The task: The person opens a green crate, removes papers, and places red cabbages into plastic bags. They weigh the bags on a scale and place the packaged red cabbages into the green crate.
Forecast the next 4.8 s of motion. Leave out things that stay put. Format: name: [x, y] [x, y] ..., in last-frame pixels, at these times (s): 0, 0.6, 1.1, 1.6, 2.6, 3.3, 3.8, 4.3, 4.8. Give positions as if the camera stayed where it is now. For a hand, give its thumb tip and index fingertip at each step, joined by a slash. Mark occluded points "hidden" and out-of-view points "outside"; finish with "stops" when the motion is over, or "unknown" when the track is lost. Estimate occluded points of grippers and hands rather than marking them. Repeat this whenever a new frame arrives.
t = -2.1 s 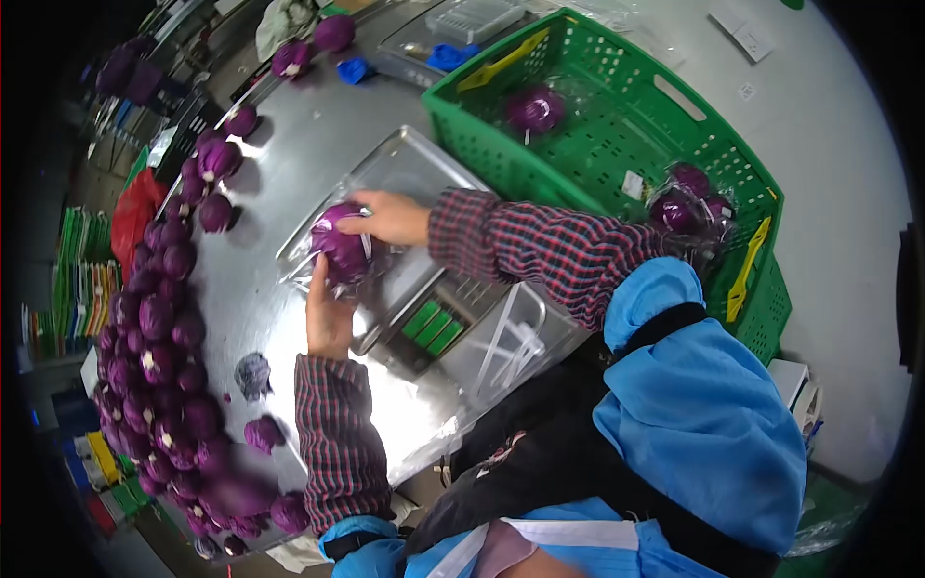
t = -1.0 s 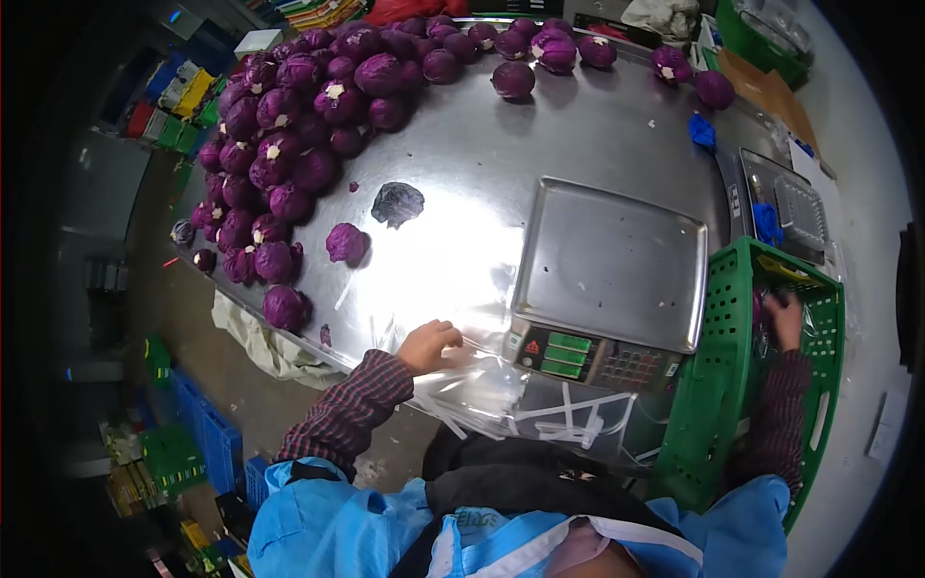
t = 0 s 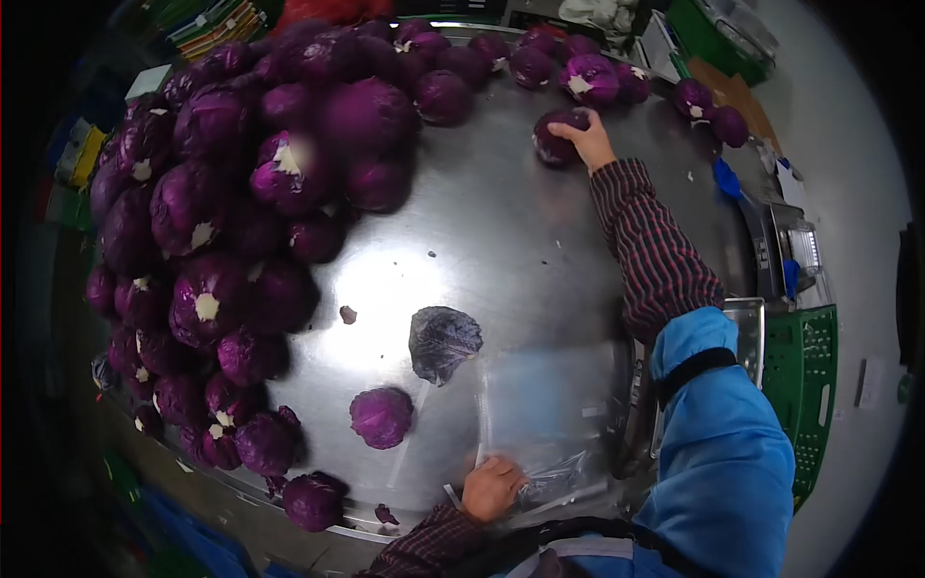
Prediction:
clear plastic bag: [546, 433] [544, 437] [545, 441] [543, 447] [581, 462] [569, 455] [571, 462] [589, 504] [570, 485]
red cabbage: [561, 136] [705, 380] hidden hidden [706, 387] stops
red cabbage: hidden hidden hidden hidden [623, 562] [623, 548] [588, 537] [572, 510] [562, 543]
left hand: [524, 482]/[521, 477] [518, 482]/[515, 477] [515, 484]/[513, 481] [509, 482]/[511, 476] [552, 503]/[546, 498] [545, 507]/[544, 505] [553, 509]/[552, 506] [570, 547]/[579, 545] [572, 536]/[563, 525]
right hand: [551, 128]/[575, 113] [710, 401]/[724, 345] [351, 68]/outside [337, 55]/[335, 37] [642, 557]/[602, 534] [638, 542]/[613, 523] [601, 535]/[582, 510] [579, 504]/[579, 474] [568, 494]/[596, 455]

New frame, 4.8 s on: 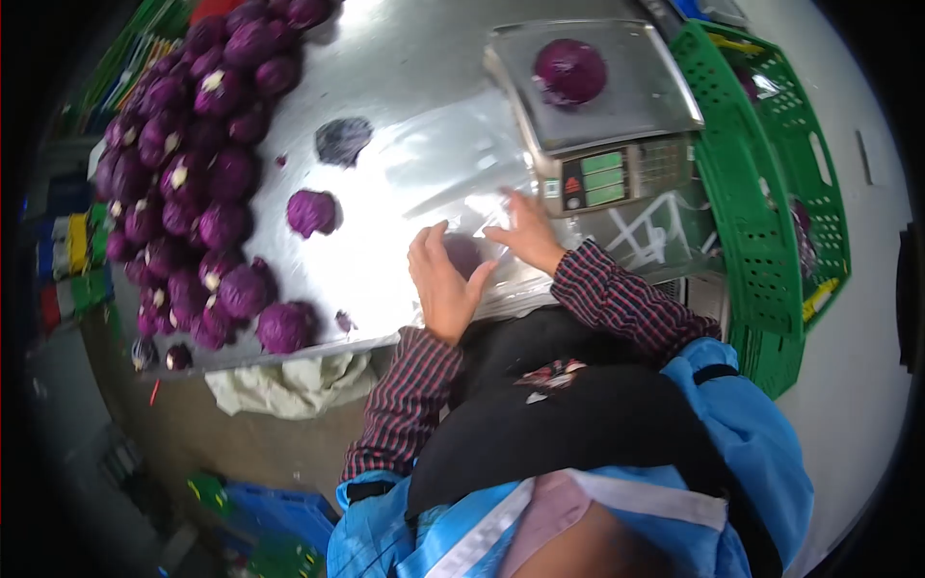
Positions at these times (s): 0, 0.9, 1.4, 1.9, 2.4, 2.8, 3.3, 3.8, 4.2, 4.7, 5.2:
clear plastic bag: [462, 202] [425, 206] [476, 198] [503, 249] [487, 212] [467, 190] [456, 180] [465, 189] [461, 198] [473, 190] [458, 170]
red cabbage: [569, 72] [569, 72] [569, 72] [569, 72] [569, 72] [569, 72] [569, 72] [569, 72] [569, 72] [566, 63] [493, 223]
red cabbage: [460, 257] [479, 253] [479, 253] [479, 253] [479, 253] [479, 253] [462, 226] [448, 166] stops
left hand: [482, 259]/[445, 227] [464, 264]/[446, 250] [444, 231]/[441, 233] [468, 279]/[465, 276] [469, 268]/[464, 260] [480, 239]/[476, 237] [464, 256]/[445, 235] [485, 294]/[485, 289] [424, 244]/[423, 242] [448, 235]/[436, 209] [429, 198]/[442, 204]
right hand: [488, 233]/[504, 186] [462, 250]/[457, 243] [513, 196]/[513, 201] [549, 259]/[555, 259] [540, 230]/[545, 221] [524, 229]/[526, 220] [466, 249]/[449, 196] [472, 123]/[445, 142] [478, 209]/[467, 190] [560, 49]/[559, 36] [493, 183]/[453, 198]

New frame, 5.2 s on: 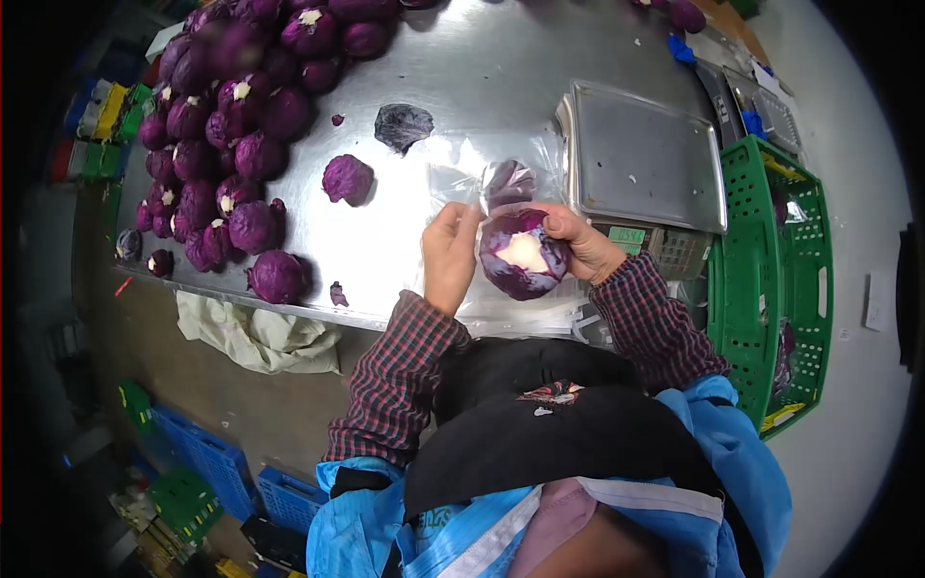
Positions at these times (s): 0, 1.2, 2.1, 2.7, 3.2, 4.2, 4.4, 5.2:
clear plastic bag: [503, 195] [475, 244] [478, 277] [486, 278] [480, 294] [487, 288] [487, 289] [605, 265]
red cabbage: [523, 253] [449, 239] [467, 293] [467, 293] [448, 288] [456, 294] [452, 293] [602, 249]
red cabbage: [509, 186] [482, 219] [491, 248] [491, 248] [484, 251] [504, 282] [499, 281] [646, 295]
left hand: [475, 209]/[483, 220] [388, 255]/[388, 256] [443, 356]/[448, 344] [414, 360]/[406, 346] [427, 326]/[423, 319] [456, 328]/[455, 264] [454, 326]/[462, 265] [588, 252]/[587, 212]
right hand: [544, 218]/[497, 218] [511, 211]/[519, 208] [434, 374]/[426, 365] [646, 384]/[621, 352] [505, 289]/[494, 284] [525, 276]/[512, 292] [510, 265]/[522, 235] [684, 320]/[673, 268]

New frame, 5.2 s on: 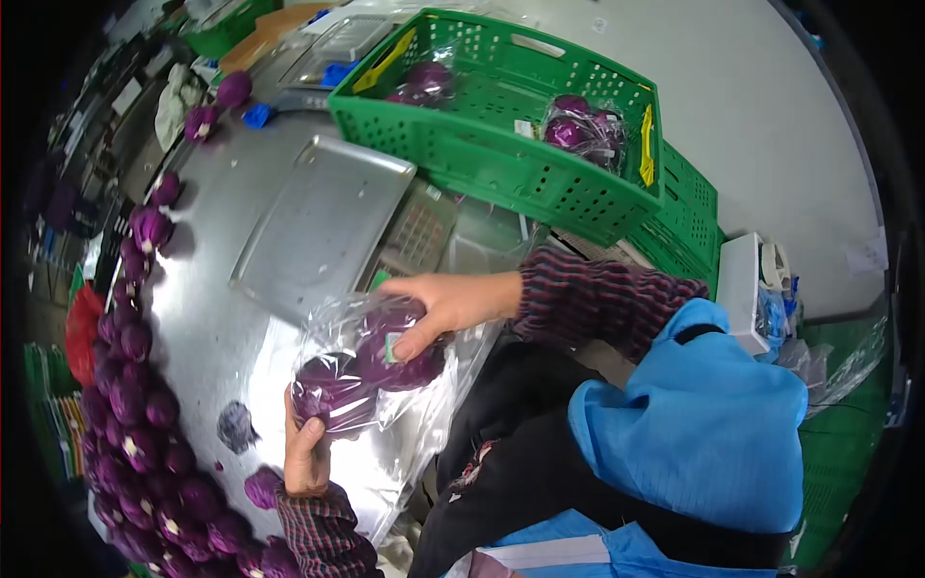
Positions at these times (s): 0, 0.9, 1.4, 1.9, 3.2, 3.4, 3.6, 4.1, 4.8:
clear plastic bag: [369, 364] [505, 99] [503, 101] [503, 101] hidden hidden hidden hidden hidden
red cabbage: [332, 393] [497, 78] [516, 61] hidden hidden hidden hidden hidden hidden
red cabbage: [402, 344] [528, 96] [537, 94] [537, 94] hidden hidden hidden hidden hidden
clear plastic bag: hidden hidden hidden hidden [315, 449] [313, 444] [319, 450] [245, 466] [217, 437]
left hand: [322, 422]/[312, 372] [498, 74]/[470, 72] [508, 45]/[497, 47] [379, 389]/[363, 385] [333, 455]/[326, 459] [345, 472]/[338, 472] [357, 498]/[354, 488] [249, 496]/[236, 486] [224, 451]/[218, 441]
right hand: [403, 365]/[371, 324] [543, 86]/[540, 77] [554, 74]/[545, 67] [474, 62]/[455, 58] [378, 448]/[367, 452] [361, 418]/[332, 408] [365, 436]/[342, 429] [154, 381]/[152, 360] [104, 333]/[101, 317]

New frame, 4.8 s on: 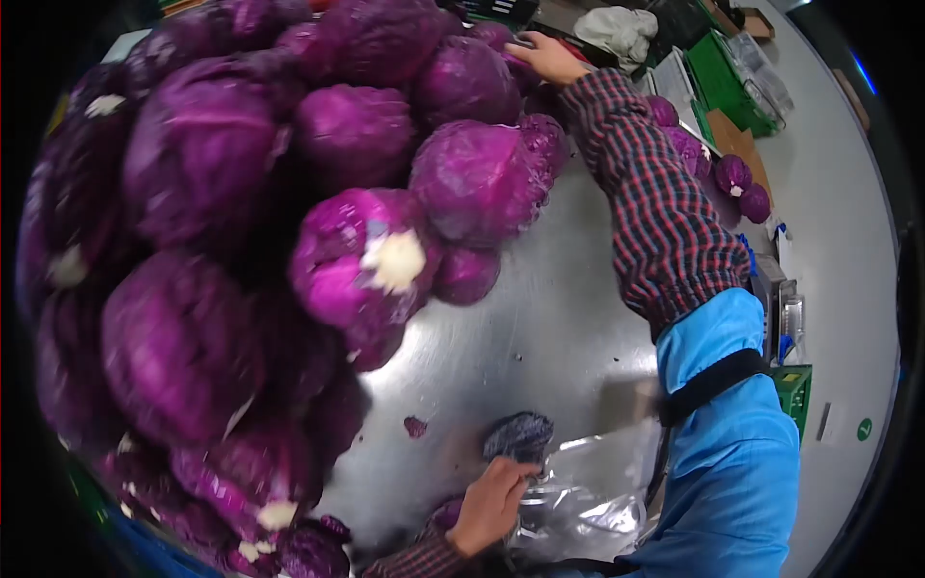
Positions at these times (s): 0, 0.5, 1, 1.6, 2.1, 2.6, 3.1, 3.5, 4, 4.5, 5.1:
clear plastic bag: [585, 499] [600, 488] [599, 482] [600, 456] [600, 459] [599, 457] [578, 490] [560, 496] [564, 473] [565, 477] [576, 489]
red cabbage: hidden hidden hidden hidden hidden hidden [673, 122] [673, 122] [673, 122] [673, 122] [616, 165]
large red cabbage: [682, 152] [682, 152] [682, 152] [682, 152] [682, 152] [682, 152] [682, 152] [682, 152] [682, 152] [636, 204] [602, 243]
red cabbage: [699, 163] [699, 163] [699, 163] [699, 163] [699, 163] [699, 163] [699, 163] [699, 163] [690, 156] [676, 210] [629, 332]
red cabbage: [539, 144] [539, 144] [539, 144] [539, 144] [539, 144] [539, 144] [533, 335] [428, 385] stops
red cabbage: hidden [533, 88] [535, 103] [535, 103] [535, 103] [535, 103] [579, 290] [584, 384] stops
red cabbage: hidden [615, 102] [615, 102] [615, 102] [548, 70] [569, 80] [553, 212] [526, 398] stops
red cabbage: hidden hidden [609, 223] [677, 349] stops
red cabbage: hidden hidden [614, 127] [614, 127] [614, 127] [614, 127] [614, 127] [640, 243] [550, 293] stops
red cabbage: hidden hidden hidden [603, 87] [580, 118] [580, 118] [621, 234] [524, 191] stops
left hand: [523, 484]/[535, 470] [529, 477]/[537, 463] [529, 471]/[533, 459] [523, 466]/[528, 454] [522, 470]/[526, 457] [528, 467]/[532, 456] [524, 472]/[531, 460] [516, 472]/[524, 455] [524, 461]/[523, 453] [523, 462]/[526, 452] [517, 465]/[525, 454]
right hand: [502, 46]/[515, 35] [535, 103]/[552, 69] [620, 108]/[629, 84] [604, 63]/[594, 68] [541, 49]/[537, 42] [539, 78]/[545, 55] [566, 272]/[564, 213] [677, 243]/[653, 227] [698, 133]/[693, 137] [688, 166]/[669, 159] [631, 158]/[633, 124]

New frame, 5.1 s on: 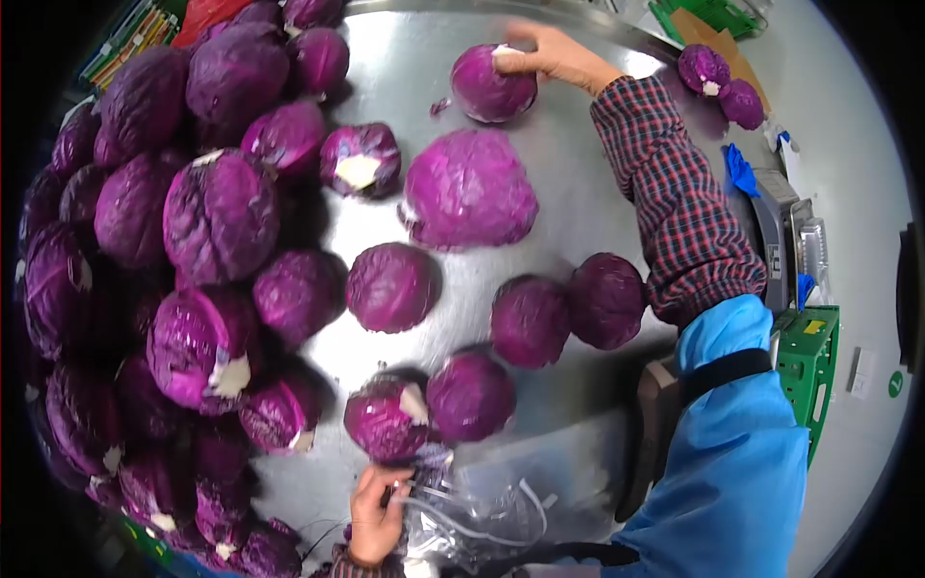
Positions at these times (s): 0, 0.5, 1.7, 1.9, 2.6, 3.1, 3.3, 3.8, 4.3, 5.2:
clear plastic bag: [477, 517] [469, 525] outside outside outside outside outside outside outside outside
red cabbage: [493, 82] [701, 199] [561, 573] [539, 535] [449, 545] stops
red cabbage: [530, 321] [530, 321] [530, 321] [530, 321] [530, 321] [530, 321] [530, 321] [515, 296] outside outside
left hand: [402, 487]/[408, 475] [398, 500]/[406, 481] outside outside outside outside outside outside outside outside
right hand: [492, 64]/[499, 21] [735, 208]/[722, 159] outside outside outside outside outside [492, 322]/[501, 247] outside outside

